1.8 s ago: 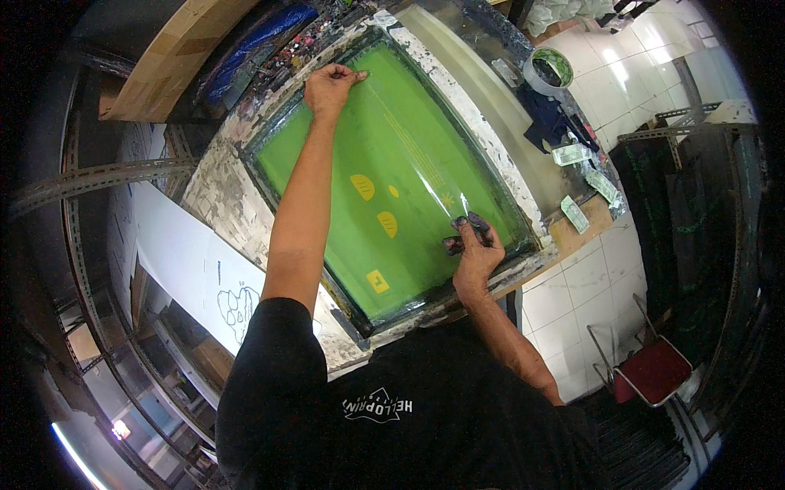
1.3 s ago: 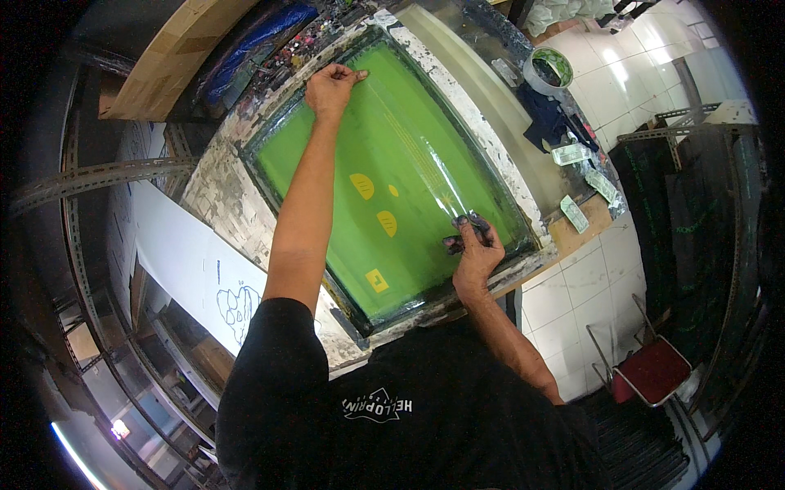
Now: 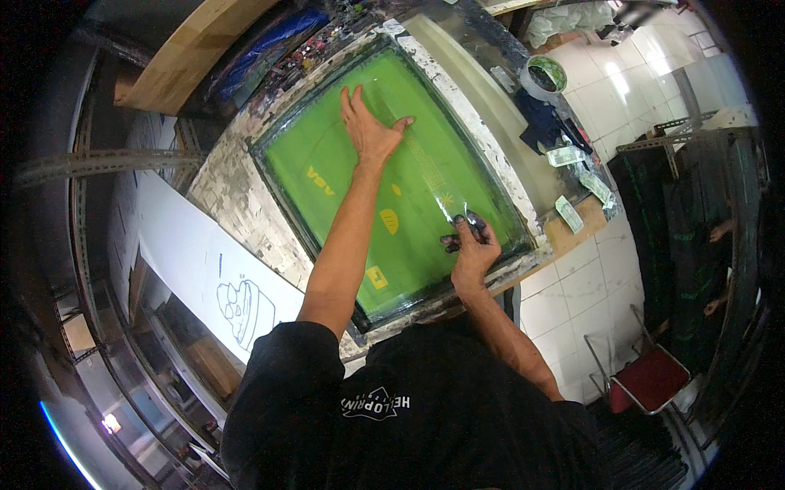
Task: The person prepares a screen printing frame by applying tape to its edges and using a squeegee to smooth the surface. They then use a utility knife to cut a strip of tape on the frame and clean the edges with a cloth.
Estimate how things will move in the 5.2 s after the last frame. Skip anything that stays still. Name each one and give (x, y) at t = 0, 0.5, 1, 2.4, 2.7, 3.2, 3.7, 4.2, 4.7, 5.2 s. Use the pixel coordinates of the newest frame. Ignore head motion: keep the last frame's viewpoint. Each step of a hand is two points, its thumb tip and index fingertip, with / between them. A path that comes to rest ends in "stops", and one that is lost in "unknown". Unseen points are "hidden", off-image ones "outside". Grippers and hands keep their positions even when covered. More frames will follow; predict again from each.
left hand: (409, 119)/(358, 88) (395, 111)/(363, 85) (365, 99)/(374, 83) (362, 97)/(375, 85) (363, 96)/(373, 84) (382, 94)/(373, 82) stops

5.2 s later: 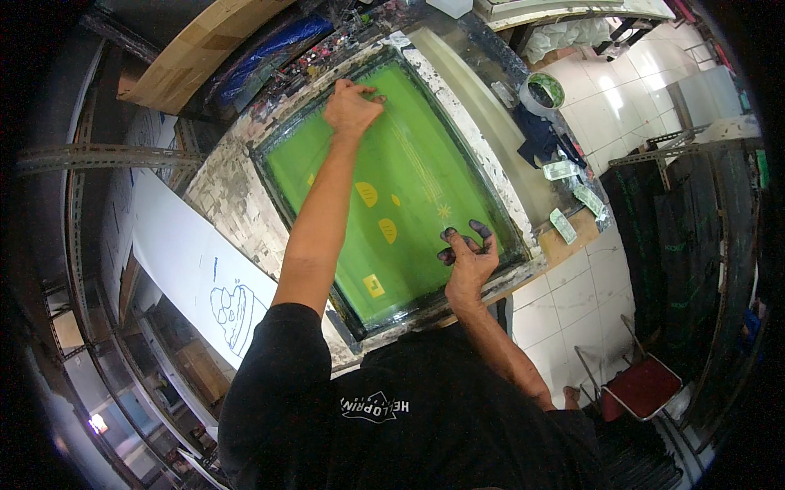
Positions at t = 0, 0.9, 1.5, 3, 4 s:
left hand: (383, 101)/(371, 93) (393, 118)/(370, 91) (397, 123)/(356, 93) (436, 199)/(395, 156) (452, 249)/(410, 207)
right hand: (452, 232)/(471, 223) (451, 232)/(470, 223) (451, 233)/(469, 225) (450, 228)/(467, 220) (512, 180)/(520, 171)

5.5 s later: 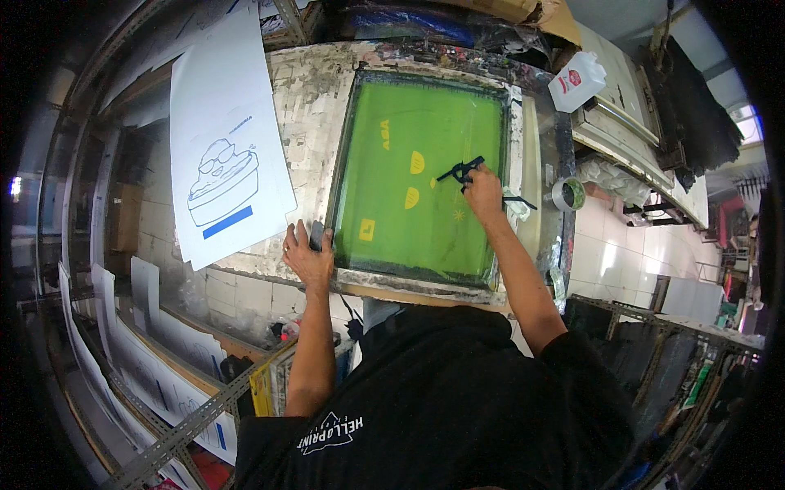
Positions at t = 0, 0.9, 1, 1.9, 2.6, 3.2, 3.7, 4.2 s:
dark navy cloth: (464, 171) (472, 108) (472, 108) (464, 118) (451, 218) (464, 136) (467, 103) (460, 173)
pale green used tape scrap: (516, 211) (487, 159) (487, 159) (483, 163) (489, 212) (480, 185) (481, 148) hidden
left hand: (327, 233)/(300, 222) (339, 243)/(311, 226) (338, 242)/(311, 226) (334, 242)/(309, 227) (332, 238)/(308, 226) (337, 241)/(310, 228) (336, 241)/(309, 229) (333, 236)/(309, 226)
right hand: (471, 187)/(471, 180) (478, 114)/(479, 106) (477, 116)/(478, 107) (468, 122)/(469, 113) (458, 227)/(460, 221) (466, 137)/(471, 130) (468, 102)/(474, 91) (462, 181)/(467, 173)

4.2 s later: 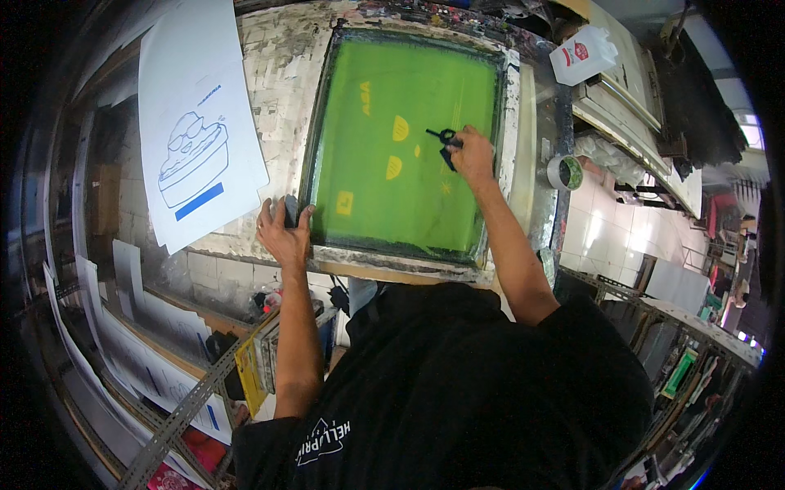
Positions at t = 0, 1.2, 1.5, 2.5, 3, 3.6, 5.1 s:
dark navy cloth: (448, 141) (456, 80) (459, 65) (558, 186) (548, 197) (619, 292) (607, 277)
pale green used tape scrap: hidden (471, 133) (472, 116) (513, 204) (509, 222) (528, 224) (546, 236)
left hand: (309, 209)/(283, 200) (315, 214)/(285, 202) (312, 215)/(285, 204) (303, 203)/(277, 195) (500, 229)/(516, 208) (521, 209)/(531, 196) (529, 241)/(542, 240)
right hand: (450, 150)/(455, 141) (458, 80)/(466, 71) (460, 67)/(466, 57) (564, 187)/(564, 177) (561, 204)/(560, 194) (628, 305)/(629, 298) (620, 281)/(621, 271)

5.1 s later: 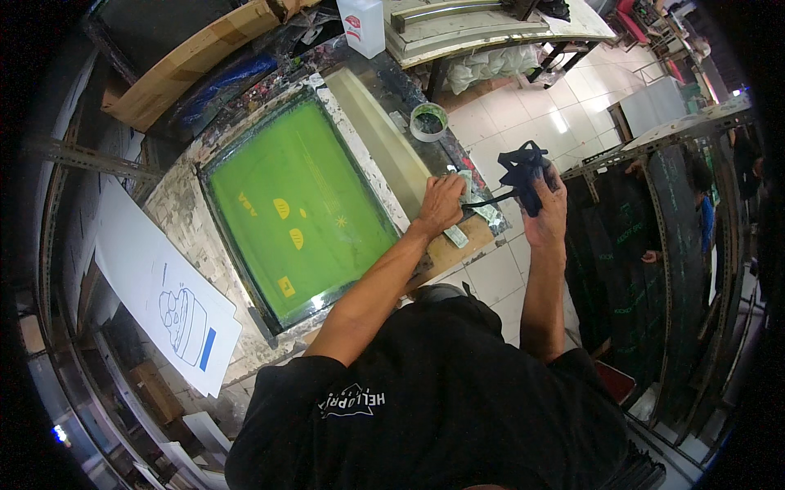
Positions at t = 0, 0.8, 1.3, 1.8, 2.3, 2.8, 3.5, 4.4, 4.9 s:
green screen printing frame: (297, 209) (297, 209) (302, 207) (311, 180) (313, 173) stops
dark navy cloth: (524, 175) (440, 90) (422, 117) stops
pale green used tape scrap: (455, 235) (455, 235) (455, 235) (455, 235) (455, 235) (455, 235) (470, 227) hidden hidden
left hand: (453, 201)/(461, 191) (299, 292)/(285, 282) (309, 335)/(266, 328) (306, 310)/(273, 306) (312, 306)/(279, 302) (310, 304)/(281, 299) (308, 306)/(275, 298) (311, 309)/(283, 300) (315, 306)/(285, 302)
right hand: (536, 169)/(532, 158) (443, 91)/(447, 79) (383, 196)/(393, 168) (400, 163)/(407, 139) (402, 152)/(404, 126) (413, 148)/(421, 130) (471, 239)/(478, 220) (422, 180)/(436, 164) (406, 168)/(420, 154)

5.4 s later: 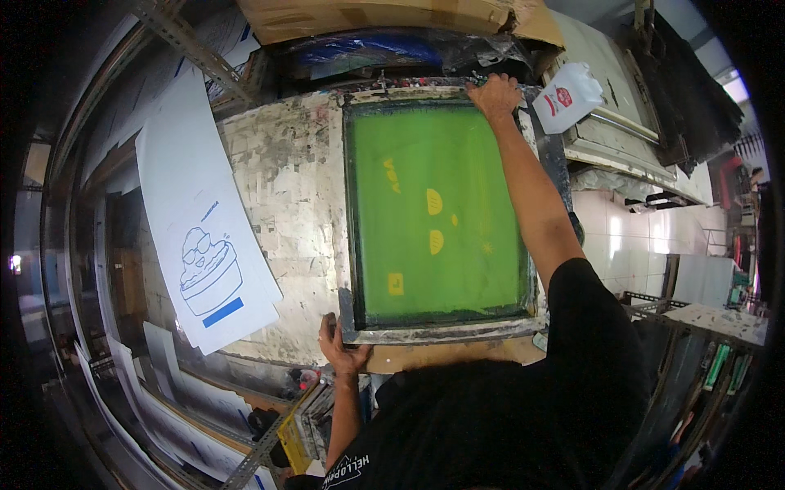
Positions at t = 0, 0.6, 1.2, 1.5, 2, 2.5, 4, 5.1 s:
dark metal clamp screw: (478, 82) (484, 82) (480, 83) (480, 83) (480, 83) (480, 83) (480, 83) (482, 66)
right hand: (472, 87)/(493, 84) (476, 86)/(486, 77) (469, 86)/(484, 62) (379, 96)/(400, 80) (379, 84)/(399, 77) (385, 97)/(397, 78) (384, 83)/(386, 78) (490, 88)/(481, 67)

